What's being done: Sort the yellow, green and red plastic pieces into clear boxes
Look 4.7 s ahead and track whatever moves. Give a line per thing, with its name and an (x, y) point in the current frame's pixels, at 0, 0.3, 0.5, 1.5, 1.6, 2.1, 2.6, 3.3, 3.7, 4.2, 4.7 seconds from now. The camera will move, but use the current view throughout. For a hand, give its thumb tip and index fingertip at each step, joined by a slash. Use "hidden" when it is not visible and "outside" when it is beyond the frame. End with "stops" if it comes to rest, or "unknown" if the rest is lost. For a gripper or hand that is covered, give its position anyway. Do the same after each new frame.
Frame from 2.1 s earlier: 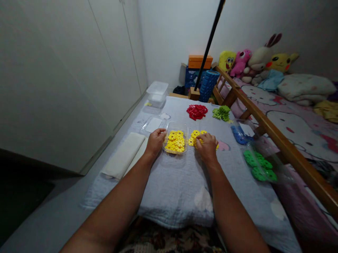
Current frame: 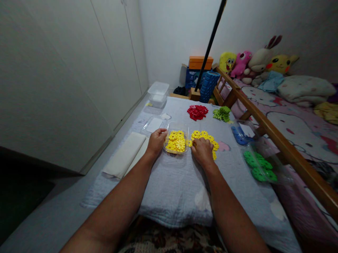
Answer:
yellow plastic snowflake piece: (190, 143) (189, 143) (188, 143) (190, 146) (190, 146) (191, 147) (194, 142) (177, 135) hidden hidden hidden
right hand: (193, 146)/(193, 144) (190, 146)/(191, 141) (190, 145)/(190, 144) (189, 146)/(188, 145) (189, 146)/(189, 146) (189, 148)/(189, 147) (196, 140)/(198, 143) (179, 136)/(178, 136) (188, 133)/(185, 132) (197, 135)/(197, 135) (196, 137)/(196, 132)

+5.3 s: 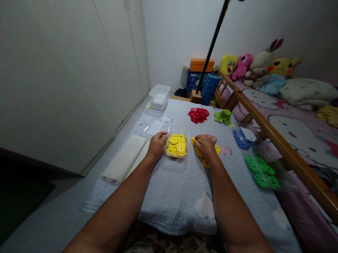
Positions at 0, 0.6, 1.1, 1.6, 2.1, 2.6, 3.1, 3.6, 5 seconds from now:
yellow plastic snowflake piece: (194, 140) (184, 137) hidden hidden hidden hidden hidden hidden hidden
yellow plastic snowflake piece: hidden hidden hidden (193, 142) (194, 136) (185, 134) (179, 139) hidden hidden
yellow plastic snowflake piece: hidden hidden hidden hidden hidden hidden (205, 137) (205, 136) (195, 134)
right hand: (196, 141)/(193, 141) (187, 137)/(185, 137) (192, 135)/(189, 134) (193, 144)/(193, 142) (193, 138)/(193, 133) (190, 137)/(187, 133) (181, 143)/(176, 141) (208, 138)/(206, 132) (198, 134)/(198, 135)

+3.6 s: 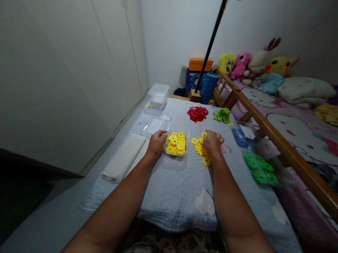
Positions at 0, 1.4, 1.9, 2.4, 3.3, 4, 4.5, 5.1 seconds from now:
yellow plastic snowflake piece: (204, 134) (195, 132) (175, 140) hidden hidden hidden hidden hidden
yellow plastic snowflake piece: hidden hidden hidden (194, 141) (196, 130) (181, 134) (179, 136) (179, 137)
right hand: (207, 136)/(205, 131) (197, 132)/(197, 133) (179, 141)/(176, 142) (199, 134)/(197, 132) (200, 131)/(197, 132) (186, 133)/(183, 133) (185, 137)/(181, 135) (184, 141)/(178, 141)

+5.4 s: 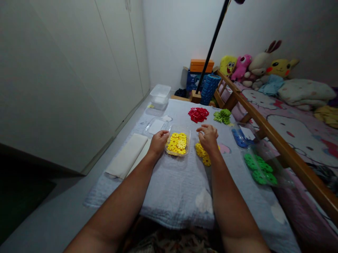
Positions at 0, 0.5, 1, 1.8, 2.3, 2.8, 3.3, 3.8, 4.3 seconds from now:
yellow plastic snowflake piece: hidden (211, 141) (209, 138) (182, 138) hidden hidden hidden hidden hidden
yellow plastic snowflake piece: hidden hidden hidden hidden (216, 144) (214, 146) (213, 142) (182, 147) (181, 148)
right hand: (200, 134)/(195, 132) (214, 141)/(214, 140) (210, 137)/(210, 138) (189, 136)/(187, 137) (217, 143)/(215, 142) (214, 147)/(215, 146) (213, 141)/(217, 142) (185, 144)/(185, 145) (205, 139)/(202, 137)

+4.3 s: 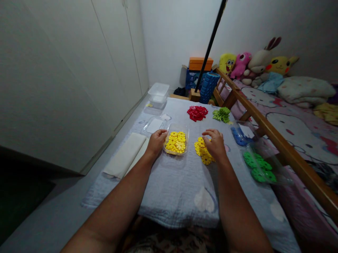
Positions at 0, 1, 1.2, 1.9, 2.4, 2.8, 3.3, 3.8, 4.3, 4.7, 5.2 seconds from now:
yellow plastic snowflake piece: hidden (197, 139) (187, 140) hidden hidden hidden hidden hidden hidden hidden hidden
yellow plastic snowflake piece: hidden hidden hidden hidden (206, 143) (206, 142) (201, 140) (184, 140) (181, 139) hidden hidden
right hand: (204, 137)/(201, 135) (200, 139)/(200, 140) (191, 140)/(191, 140) (195, 139)/(192, 138) (205, 143)/(206, 142) (206, 143)/(207, 141) (203, 138)/(203, 140) (189, 140)/(188, 140) (187, 142)/(183, 140) (198, 143)/(198, 139) (198, 145)/(198, 142)

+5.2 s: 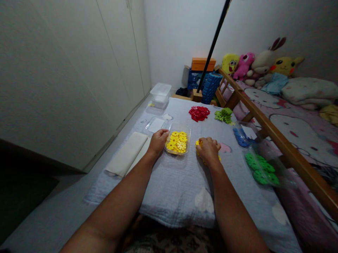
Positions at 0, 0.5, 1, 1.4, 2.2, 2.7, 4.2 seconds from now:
yellow plastic snowflake piece: (200, 143) (199, 141) (202, 139) (193, 137) (181, 146) hidden hidden
right hand: (199, 145)/(199, 142) (201, 142)/(199, 143) (205, 138)/(203, 138) (199, 136)/(197, 137) (195, 140)/(192, 137) (197, 145)/(196, 144) (199, 143)/(199, 140)

